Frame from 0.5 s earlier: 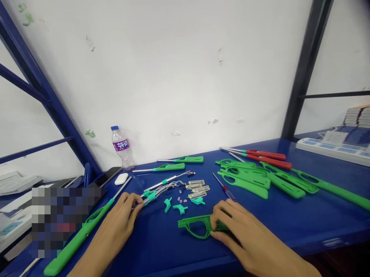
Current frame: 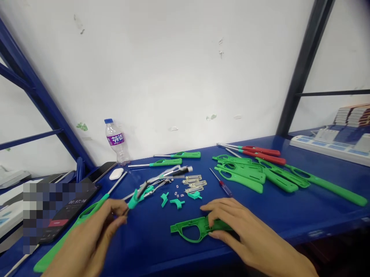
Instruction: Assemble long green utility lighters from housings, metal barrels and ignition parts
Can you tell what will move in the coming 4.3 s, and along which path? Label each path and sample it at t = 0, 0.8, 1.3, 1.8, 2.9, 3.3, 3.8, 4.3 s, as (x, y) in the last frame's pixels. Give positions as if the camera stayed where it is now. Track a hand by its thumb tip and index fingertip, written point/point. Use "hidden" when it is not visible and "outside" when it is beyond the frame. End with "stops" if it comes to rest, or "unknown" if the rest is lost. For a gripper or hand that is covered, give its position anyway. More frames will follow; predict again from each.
metal barrel with teal collar and white wires: (135, 200) (165, 232) (166, 232) (167, 232) (165, 229) (164, 233) stops
teal plastic trigger: (177, 203) (177, 203) (177, 203) (177, 203) (179, 210) (194, 230) (192, 230) (192, 227)
left hand: (126, 222)/(123, 219) (164, 236)/(173, 229) (167, 234)/(174, 233) (166, 236)/(172, 231) (170, 209)/(177, 207) (168, 230)/(191, 222) (164, 233)/(189, 222) (169, 230)/(189, 219)
right hand: (211, 233)/(211, 234) (210, 245)/(204, 233) (211, 234)/(209, 229) (209, 230)/(207, 233) (211, 223)/(208, 226) (211, 226)/(209, 229) (212, 224)/(210, 228) (213, 228)/(210, 231)

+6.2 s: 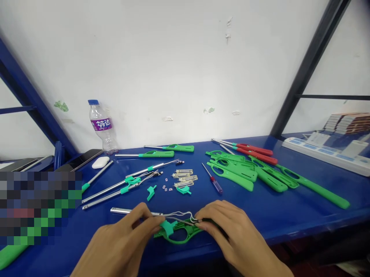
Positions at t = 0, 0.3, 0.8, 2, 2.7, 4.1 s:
green lighter housing half: (191, 229) (193, 231) (192, 234) (192, 229) (190, 229) (193, 236)
teal plastic trigger: (168, 227) (180, 229) (184, 229) (178, 221) (176, 228) (182, 234)
left hand: (144, 226)/(164, 226) (156, 227)/(173, 228) (169, 223)/(180, 226) (149, 227)/(173, 217) (152, 222)/(173, 223) (159, 228)/(181, 229)
right hand: (201, 221)/(196, 226) (201, 222)/(195, 225) (200, 226)/(195, 231) (201, 226)/(196, 228) (201, 229)/(195, 230) (201, 228)/(195, 234)

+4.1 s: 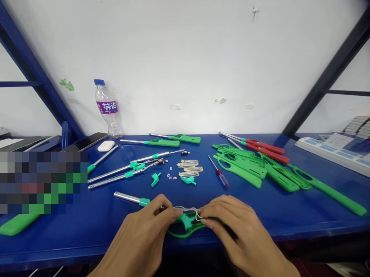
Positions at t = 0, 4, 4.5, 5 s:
metal barrel with teal collar and white wires: (155, 205) hidden (145, 211) (147, 209)
left hand: (163, 214)/(184, 217) (157, 228)/(178, 218) (160, 223)/(179, 217) (155, 226)/(177, 218)

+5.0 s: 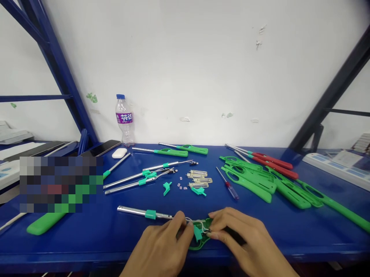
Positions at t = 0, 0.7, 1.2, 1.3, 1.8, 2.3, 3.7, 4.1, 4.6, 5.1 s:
teal plastic trigger: (197, 232) (194, 231) (194, 227) (195, 225) stops
left hand: (169, 235)/(190, 228) (158, 220)/(170, 214) (163, 216)/(173, 217) (162, 213)/(174, 215) (161, 211)/(173, 217) (160, 212)/(176, 215) (171, 215)/(180, 216) (171, 221)/(181, 212) (168, 218)/(180, 218) (169, 217)/(182, 217)
right hand: (210, 229)/(210, 239) (209, 238)/(211, 239) (210, 234)/(209, 236) (210, 235)/(208, 236) (211, 232)/(212, 240) stops

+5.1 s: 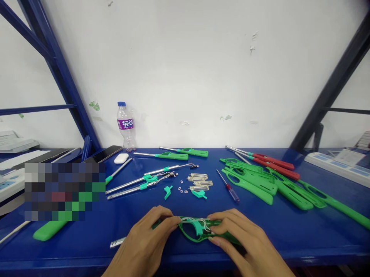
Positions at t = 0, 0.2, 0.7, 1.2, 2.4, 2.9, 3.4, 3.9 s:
metal barrel with teal collar and white wires: (162, 225) (162, 225) (162, 222) (163, 222) (164, 221) stops
left hand: (170, 221)/(183, 221) (171, 224)/(183, 222) (165, 221)/(183, 220) (166, 217)/(184, 223) (164, 223)/(185, 227) (167, 218)/(181, 226) (165, 216)/(181, 225) (166, 215)/(182, 226)
right hand: (212, 236)/(210, 239) (212, 236)/(210, 239) (213, 236)/(211, 239) (215, 232)/(211, 237) (214, 230)/(213, 237) (216, 230)/(212, 237) stops

